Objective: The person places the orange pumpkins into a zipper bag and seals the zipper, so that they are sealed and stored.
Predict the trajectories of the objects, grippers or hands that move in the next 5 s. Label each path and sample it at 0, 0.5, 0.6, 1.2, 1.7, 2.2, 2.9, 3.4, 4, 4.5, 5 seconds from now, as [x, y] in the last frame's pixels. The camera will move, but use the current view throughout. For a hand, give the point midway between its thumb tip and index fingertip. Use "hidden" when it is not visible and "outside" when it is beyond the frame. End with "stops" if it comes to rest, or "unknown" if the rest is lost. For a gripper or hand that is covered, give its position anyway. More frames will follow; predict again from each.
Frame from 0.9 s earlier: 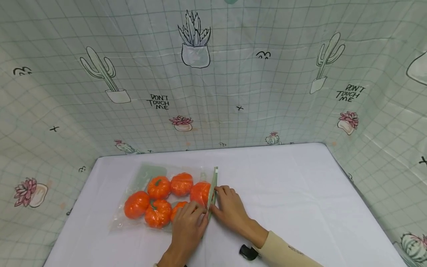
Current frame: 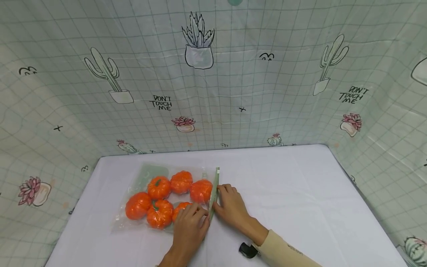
left hand: [210, 215] [210, 215] [210, 215] [211, 216] [210, 209] [207, 190] [213, 171] [218, 168] stops
right hand: [217, 194] [218, 193] [218, 193] [218, 192] [223, 193] [228, 193] [230, 193] [230, 189] [228, 183] [227, 180] [225, 177]

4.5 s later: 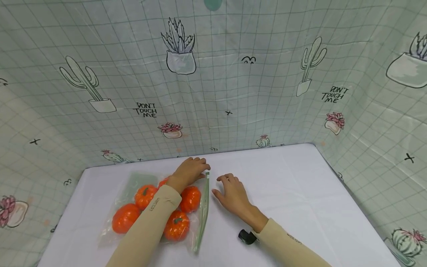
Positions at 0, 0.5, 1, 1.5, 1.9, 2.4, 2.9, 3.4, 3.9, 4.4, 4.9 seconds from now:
right hand: [217, 185] [215, 181] [213, 179] [212, 177] [210, 176] [210, 176] [209, 177] [209, 178] [208, 182] [207, 188] [207, 192]

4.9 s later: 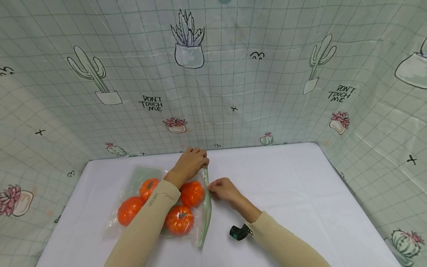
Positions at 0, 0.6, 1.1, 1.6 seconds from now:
right hand: [210, 188] [211, 196] [210, 208] [210, 220]

